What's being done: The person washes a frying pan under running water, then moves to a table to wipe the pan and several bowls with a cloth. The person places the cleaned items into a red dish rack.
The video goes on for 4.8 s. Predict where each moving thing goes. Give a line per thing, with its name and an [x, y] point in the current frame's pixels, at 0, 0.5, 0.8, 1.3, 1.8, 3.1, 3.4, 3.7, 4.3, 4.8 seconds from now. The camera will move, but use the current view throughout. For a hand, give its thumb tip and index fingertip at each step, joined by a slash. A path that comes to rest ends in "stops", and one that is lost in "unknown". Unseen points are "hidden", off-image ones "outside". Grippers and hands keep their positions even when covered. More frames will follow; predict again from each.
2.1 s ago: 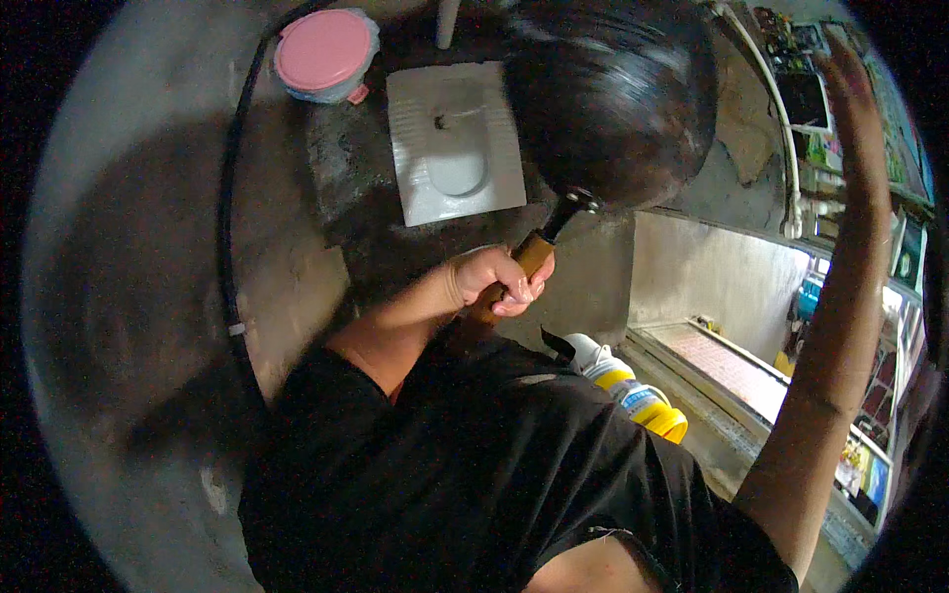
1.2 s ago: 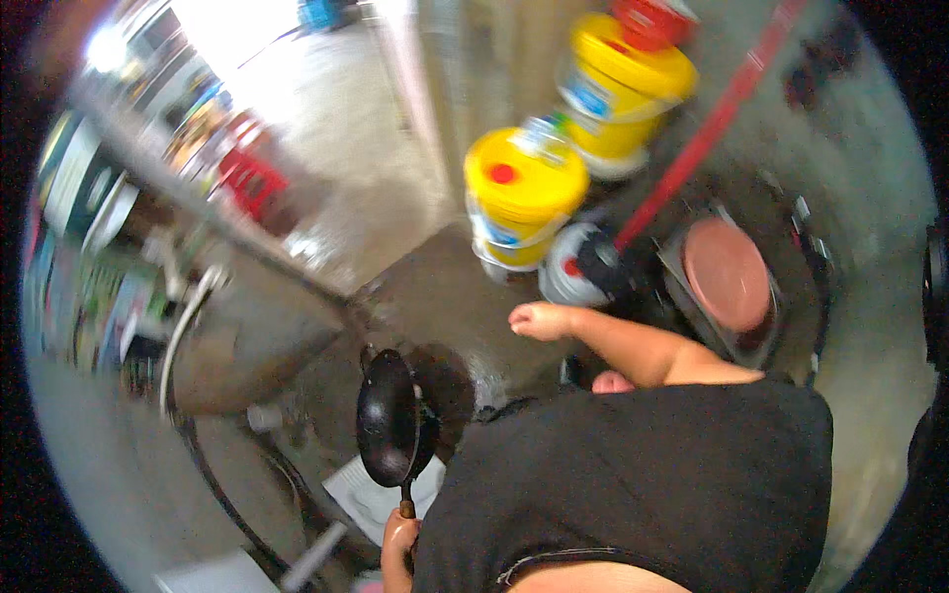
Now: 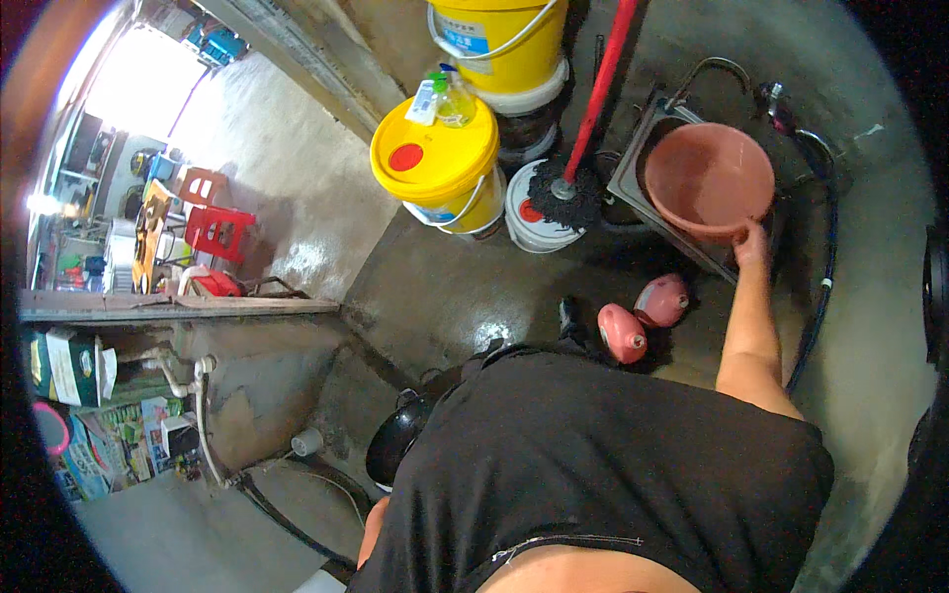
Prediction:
black wok with wooden handle: [396, 443] [402, 435] [403, 431] [404, 438] [415, 450] [679, 209] [702, 184] [691, 184] [701, 181] [698, 180]
pink plastic basin: [709, 179] [757, 177] [718, 156] [565, 114] [563, 117] [559, 125] stops
left hand: [402, 493]/[394, 487] [406, 503]/[397, 497] [408, 501]/[399, 495] [407, 487]/[398, 480] [403, 488]/[393, 480] [552, 276]/[557, 247] [604, 236]/[608, 214] [593, 240]/[596, 220] [609, 256]/[601, 240] [601, 260]/[594, 246]
right hand: [746, 215]/[747, 215] [738, 210]/[750, 213] [701, 216]/[717, 224] [513, 174]/[534, 179] [513, 138]/[525, 134] [795, 233]/[789, 217] [793, 147]/[794, 136] [765, 83]/[769, 80] [783, 93]/[770, 81] [784, 94]/[770, 83]

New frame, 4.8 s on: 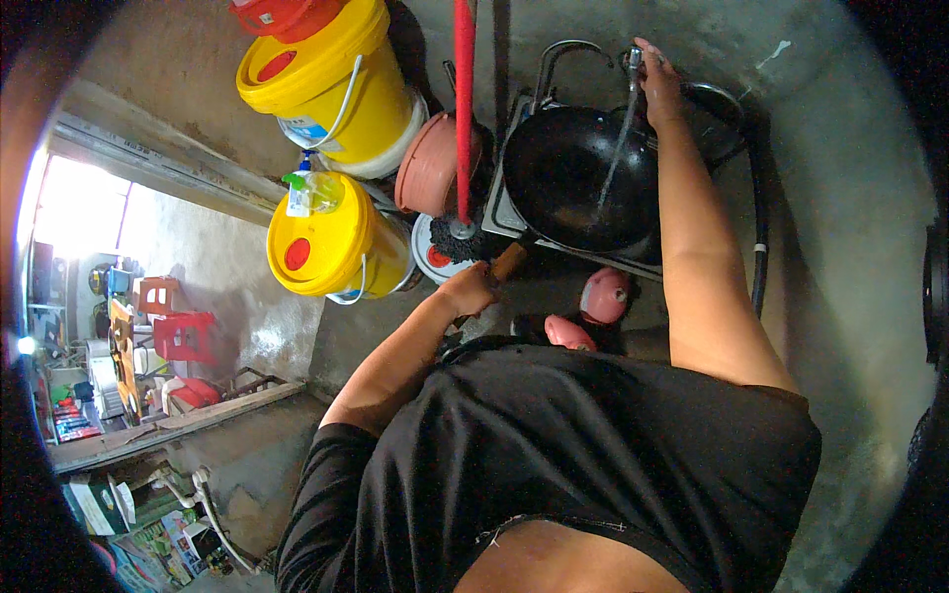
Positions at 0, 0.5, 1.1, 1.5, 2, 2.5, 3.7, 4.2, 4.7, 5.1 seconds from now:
metal tap lever: [638, 58] [641, 56] [658, 53] stops
right hand: [652, 47]/[635, 40] [655, 49]/[641, 41] [591, 191]/[595, 192] [590, 197]/[595, 195] [593, 197]/[596, 193] [600, 197]/[602, 191] [582, 172]/[570, 167] [576, 174]/[570, 168] [571, 184]/[568, 174] [572, 192]/[568, 187]

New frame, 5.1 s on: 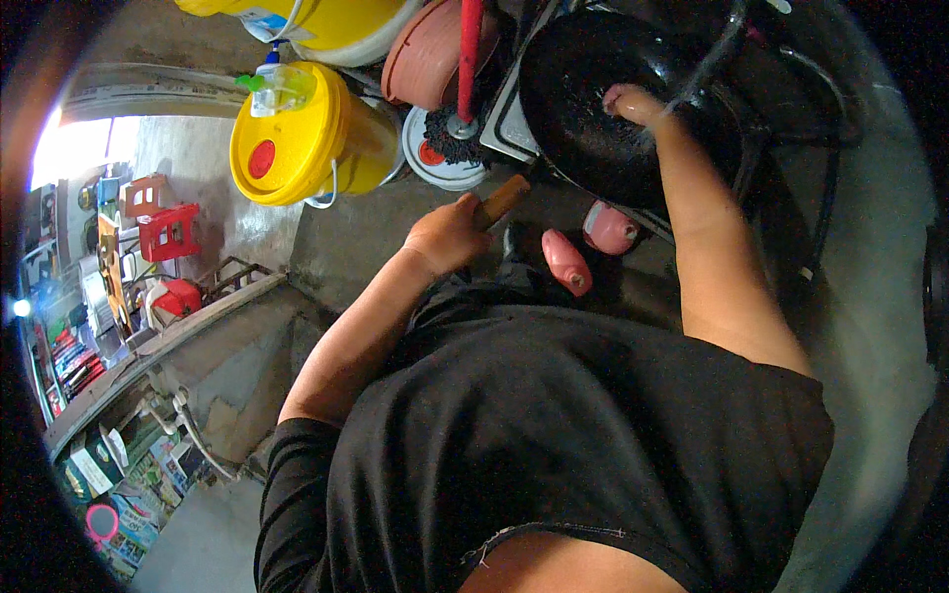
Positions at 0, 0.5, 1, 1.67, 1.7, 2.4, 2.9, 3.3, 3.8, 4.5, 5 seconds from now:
metal tap lever: [780, 4] [780, 4] hidden hidden hidden hidden outside outside outside stops
left hand: [489, 235]/[469, 217] [486, 235]/[475, 214] [489, 234]/[478, 212] [488, 233]/[479, 213] [484, 234]/[477, 214] [493, 234]/[483, 202] [486, 232]/[484, 207] [488, 230]/[487, 208] [489, 227]/[484, 208] [503, 216]/[504, 196] [500, 221]/[498, 201]
right hand: [603, 111]/[600, 103] [662, 85]/[650, 89] outside outside outside outside outside outside outside outside outside

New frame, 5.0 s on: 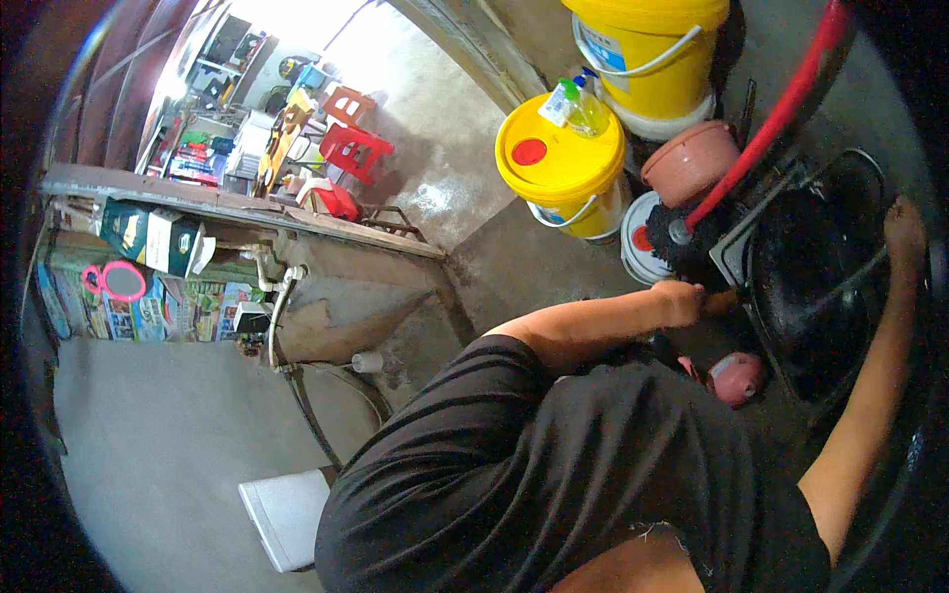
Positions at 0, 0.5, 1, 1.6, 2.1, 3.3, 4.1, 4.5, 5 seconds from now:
left hand: [688, 320]/[691, 304] [697, 320]/[692, 309] [679, 323]/[687, 303] [683, 315]/[676, 304] [674, 320]/[678, 297] [670, 321]/[678, 299] [683, 323]/[680, 304] [684, 321]/[682, 296] [664, 319]/[671, 302]

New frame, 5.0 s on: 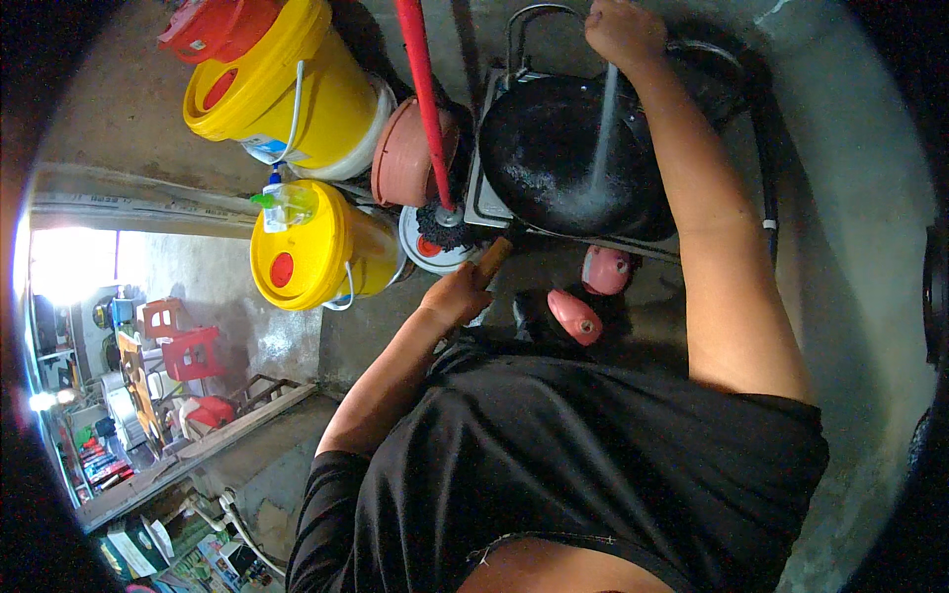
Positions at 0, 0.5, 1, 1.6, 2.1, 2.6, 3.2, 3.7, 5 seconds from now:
left hand: [482, 300]/[477, 282] [476, 307]/[474, 285] [483, 299]/[474, 279] [492, 294]/[472, 278] [484, 295]/[470, 273] [497, 288]/[489, 269] [507, 287]/[514, 257] [484, 291]/[482, 257] [485, 296]/[473, 278]

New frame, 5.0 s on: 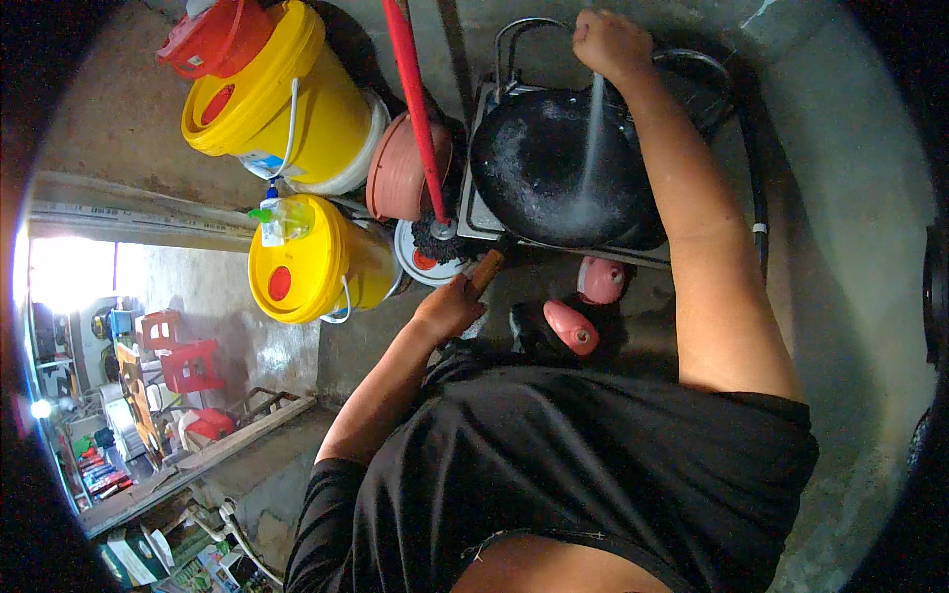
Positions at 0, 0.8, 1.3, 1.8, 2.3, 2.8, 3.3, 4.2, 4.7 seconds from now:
right hand: [580, 30]/[584, 24] [582, 31]/[588, 30] [588, 31]/[593, 31] [585, 22]/[591, 29] [582, 26]/[591, 31] [585, 28]/[594, 31] [584, 25]/[588, 30] outside [634, 37]/[640, 26]

